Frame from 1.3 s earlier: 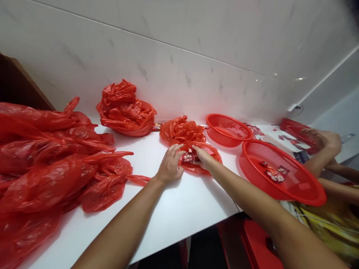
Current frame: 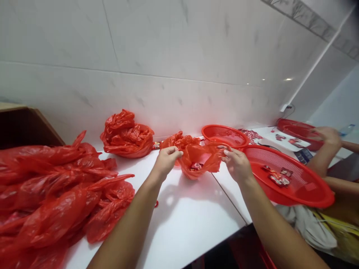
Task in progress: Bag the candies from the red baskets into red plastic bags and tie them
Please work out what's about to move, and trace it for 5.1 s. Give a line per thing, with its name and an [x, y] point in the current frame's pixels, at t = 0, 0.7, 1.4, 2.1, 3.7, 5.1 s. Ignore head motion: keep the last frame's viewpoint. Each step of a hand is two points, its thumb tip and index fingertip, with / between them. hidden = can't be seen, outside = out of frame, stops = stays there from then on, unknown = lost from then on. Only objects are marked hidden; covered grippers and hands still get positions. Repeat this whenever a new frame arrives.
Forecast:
red plastic bag: [199, 161] [190, 204] [170, 203] [199, 179] [191, 202] [211, 187]
left hand: [182, 153]/[177, 159] [181, 144]/[181, 148] [186, 151]/[183, 147] [189, 155]/[191, 150] [193, 176]/[200, 166] [189, 163]/[184, 171]
right hand: [222, 151]/[219, 149] [246, 190]/[244, 173] [154, 264]/[155, 233] [192, 153]/[189, 145] [187, 178]/[188, 191] [239, 194]/[235, 198]

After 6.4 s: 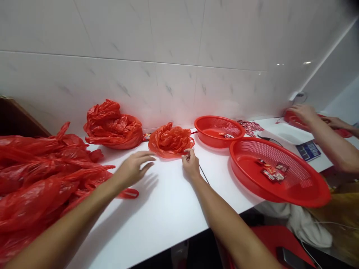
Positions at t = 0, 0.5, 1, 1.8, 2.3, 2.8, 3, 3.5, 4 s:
red plastic bag: hidden [175, 135] [172, 152] [173, 162] [174, 161] [167, 157] [169, 154] [177, 161] [184, 165]
left hand: [153, 162]/[155, 159] [184, 134]/[183, 136] [176, 145]/[175, 142] [157, 169]/[157, 159] [158, 165]/[159, 163] [171, 169]/[163, 163] [160, 164]/[158, 164] [162, 166]/[158, 164] [177, 179]/[181, 175]
right hand: [184, 155]/[186, 151] [185, 154]/[197, 140] unknown

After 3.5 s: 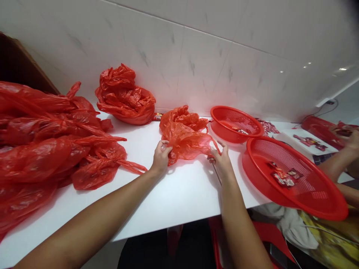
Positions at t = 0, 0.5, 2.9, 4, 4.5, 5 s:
red plastic bag: [188, 145] [198, 150] [197, 181] [189, 188] stops
large red mesh basket: [292, 177] [292, 177] [299, 129] [289, 113] [307, 179] [303, 186]
batch of wrapped candies: [285, 176] [285, 176] [294, 159] [177, 185] stops
left hand: [172, 147]/[168, 144] [187, 163]/[190, 160] [167, 181]/[182, 168] [164, 161]/[167, 160] stops
right hand: [211, 146]/[216, 141] [230, 153]/[233, 143] [284, 190]/[286, 188] [271, 188]/[271, 192] [302, 201]/[296, 196] [272, 194]/[268, 189]

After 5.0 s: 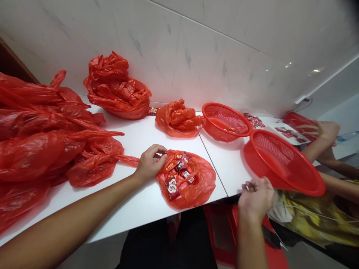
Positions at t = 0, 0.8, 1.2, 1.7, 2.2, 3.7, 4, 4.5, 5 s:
red plastic bag: [188, 179] [188, 172] [170, 147] [165, 161] [153, 151] [161, 146] [164, 138] [172, 147] [170, 140]
batch of wrapped candies: [178, 176] [177, 168] hidden hidden hidden hidden hidden hidden hidden
left hand: [166, 155]/[167, 153] [160, 141]/[157, 138] [143, 79]/[133, 74] [145, 101]/[141, 106] [163, 116]/[167, 111] [166, 112]/[174, 108] [171, 121]/[172, 119] [179, 125]/[173, 120] [161, 125]/[151, 130]
right hand: [263, 178]/[259, 175] [227, 157]/[229, 159] [231, 155]/[229, 140] [216, 123]/[214, 126] [147, 122]/[164, 134] [171, 118]/[173, 121] [174, 114]/[172, 118] [177, 113]/[175, 118] [192, 120]/[193, 124]

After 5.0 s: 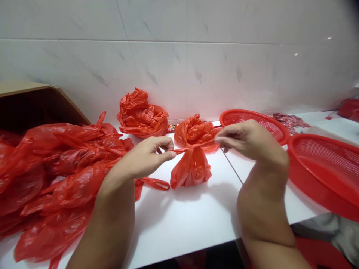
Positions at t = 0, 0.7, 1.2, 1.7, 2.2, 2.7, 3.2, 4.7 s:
red plastic bag: [191, 167] [188, 175] [182, 176] hidden hidden hidden hidden hidden
red plastic bag: hidden hidden hidden hidden hidden [203, 120] [196, 168] [200, 156]
left hand: [180, 153]/[171, 158] [195, 143]/[190, 143] [176, 164]/[175, 167] [121, 157]/[112, 142] [202, 148]/[209, 140] [205, 125]/[203, 130] [192, 157]/[193, 163] [179, 171]/[186, 168]
right hand: [211, 143]/[213, 146] [196, 151]/[200, 159] [221, 145]/[217, 143] [273, 112]/[268, 113] [205, 155]/[203, 152] [205, 150]/[207, 139] [212, 144]/[208, 143] [221, 148]/[224, 142]

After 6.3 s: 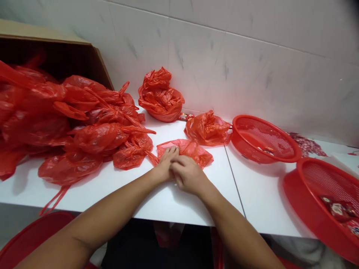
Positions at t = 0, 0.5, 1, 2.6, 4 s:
red plastic bag: [186, 152] [196, 162] [205, 171] [195, 160] [197, 153]
large red mesh basket: [328, 205] [328, 205] [353, 216] [205, 124] [353, 206]
batch of wrapped candies: [341, 213] [341, 213] [340, 211] [194, 144] [191, 151]
left hand: [183, 168]/[184, 158] [186, 175]/[190, 158] [185, 182]/[199, 164] [177, 157]/[182, 141] [172, 146]/[171, 138]
right hand: [180, 170]/[174, 169] [204, 164]/[207, 150] outside [220, 155]/[224, 149] [330, 209]/[306, 201]

